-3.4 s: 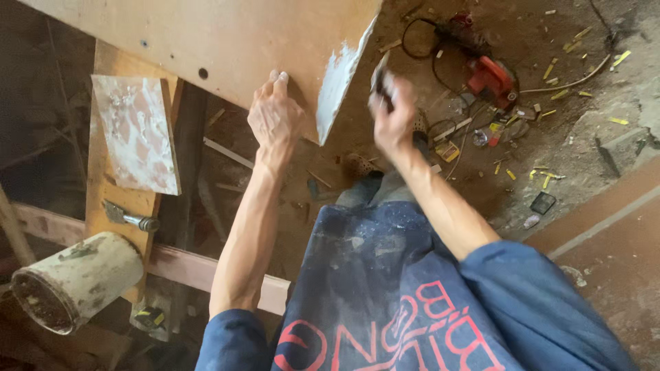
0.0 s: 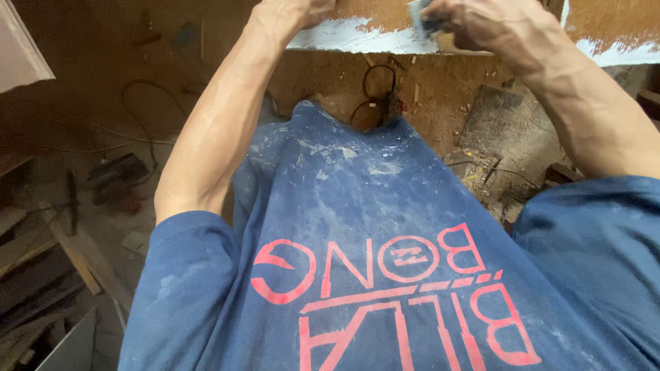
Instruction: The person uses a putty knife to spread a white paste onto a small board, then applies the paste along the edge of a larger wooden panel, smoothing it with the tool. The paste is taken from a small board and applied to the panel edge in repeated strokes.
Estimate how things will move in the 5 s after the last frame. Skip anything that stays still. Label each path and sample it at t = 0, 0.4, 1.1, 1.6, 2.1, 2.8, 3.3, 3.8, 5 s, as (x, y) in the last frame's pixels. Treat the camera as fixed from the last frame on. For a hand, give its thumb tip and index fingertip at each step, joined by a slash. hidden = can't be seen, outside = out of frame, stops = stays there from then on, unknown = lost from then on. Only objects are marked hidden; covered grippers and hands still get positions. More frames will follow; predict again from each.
putty knife with dark handle: (431, 20) (333, 41) (429, 64) (488, 78) (440, 65) (452, 64) (484, 59) (519, 77) (519, 19)
right hand: (456, 27)/(417, 16) (352, 43)/(330, 38) unknown

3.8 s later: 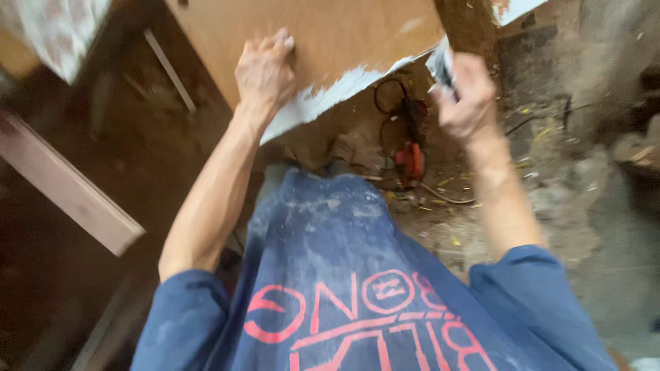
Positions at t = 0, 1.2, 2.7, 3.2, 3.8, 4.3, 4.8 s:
putty knife with dark handle: (444, 70) (417, 23) (426, 81) (426, 43) (474, 42) (408, 70) (398, 82)
right hand: (433, 89)/(440, 65) (441, 22)/(426, 25) (423, 87)/(431, 68) (459, 42)/(425, 45) (472, 58)/(477, 33) (407, 76)/(416, 72) (399, 81)/(409, 75)

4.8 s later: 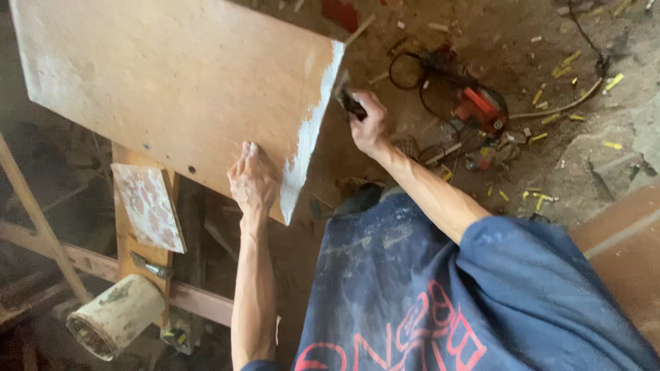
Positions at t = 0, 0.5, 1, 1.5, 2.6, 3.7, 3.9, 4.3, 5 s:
putty knife with dark handle: (349, 100) (346, 112) (340, 133) (346, 116) (340, 50) (335, 28) outside (335, 75) (315, 97)
right hand: (351, 97)/(351, 88) (348, 115)/(348, 105) (341, 132)/(339, 127) (346, 109)/(345, 104) (364, 18)/(344, 47) outside/(327, 16) outside (345, 56)/(333, 76) (322, 70)/(317, 93)

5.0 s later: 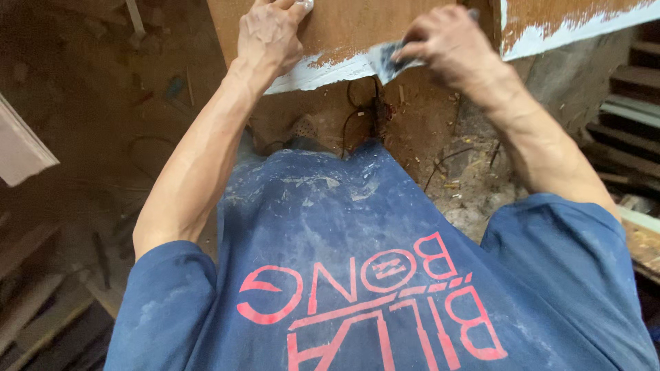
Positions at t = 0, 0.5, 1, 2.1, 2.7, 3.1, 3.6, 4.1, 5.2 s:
putty knife with dark handle: (396, 57) (421, 94) (340, 105) (343, 80) (351, 64) (454, 48) (349, 98) (305, 95) (355, 90)
left hand: (287, 30)/(307, 5) (281, 25)/(311, 1) (280, 29)/(310, 5) (253, 30)/(270, 18) (247, 27)/(252, 36) (249, 23)/(273, 9) (261, 15)/(274, 9) (254, 26)/(279, 19) (248, 19)/(273, 15)
right hand: (426, 52)/(404, 58) (405, 105)/(425, 90) (328, 111)/(343, 102) (370, 96)/(340, 78) (373, 64)/(347, 64) (456, 71)/(451, 49) (337, 108)/(358, 95) (293, 101)/(309, 95) (341, 97)/(353, 90)

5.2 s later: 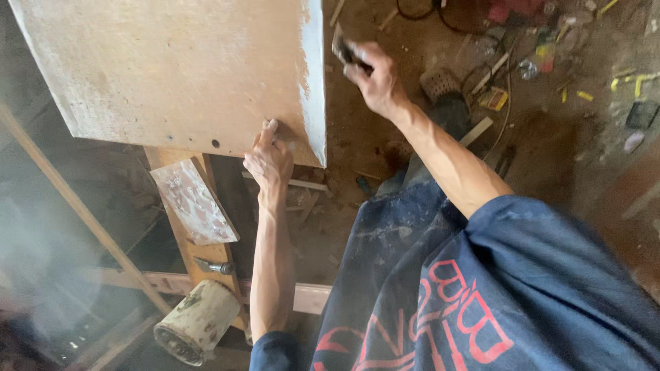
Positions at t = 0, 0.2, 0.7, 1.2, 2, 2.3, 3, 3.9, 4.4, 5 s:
putty knife with dark handle: (346, 52) (335, 17) (335, 17) (335, 45) (340, 160) (329, 152) (339, 174) (319, 137) (310, 138) (299, 95)
left hand: (273, 142)/(274, 122) (272, 142)/(272, 122) (273, 141)/(273, 123) (277, 141)/(270, 121) (271, 139)/(271, 119) (273, 139)/(271, 116) (274, 144)/(272, 119) (308, 196)/(299, 183) (322, 196)/(312, 183) (316, 195)/(305, 184)
right hand: (349, 70)/(346, 55) (332, 28)/(331, 8) (333, 25)/(331, 12) (333, 47)/(333, 22) (339, 165)/(340, 152) (327, 156)/(330, 135) (337, 180)/(338, 169) (318, 118)/(321, 147) (309, 114)/(314, 141) (310, 65)/(300, 98)

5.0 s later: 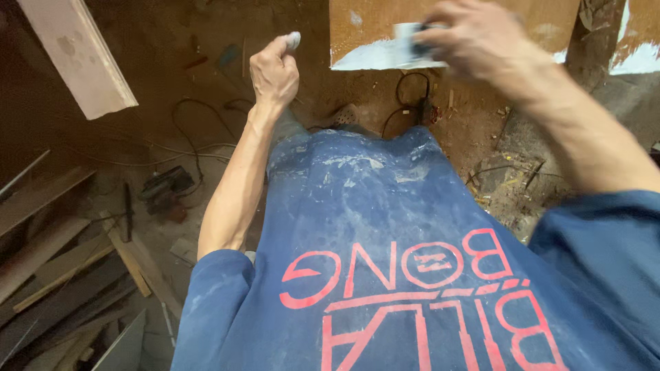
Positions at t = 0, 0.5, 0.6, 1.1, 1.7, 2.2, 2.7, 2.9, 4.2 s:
putty knife with dark handle: (418, 42) (414, 52) (440, 52) (468, 46) (590, 48) (511, 45) (537, 96) (489, 91) (510, 70)
left hand: (284, 53)/(294, 34) (293, 38)/(307, 16) (293, 40)/(307, 17) (302, 30)/(316, 4) (309, 20)/outside (337, 18)/outside (380, 7)/outside (389, 1)/outside outside
right hand: (447, 60)/(416, 45) (444, 65)/(408, 55) (466, 66)/(438, 53) (494, 65)/(473, 46) (596, 46)/(582, 41) (522, 64)/(512, 57) (517, 106)/(537, 95) (474, 98)/(493, 89) (503, 69)/(511, 68)

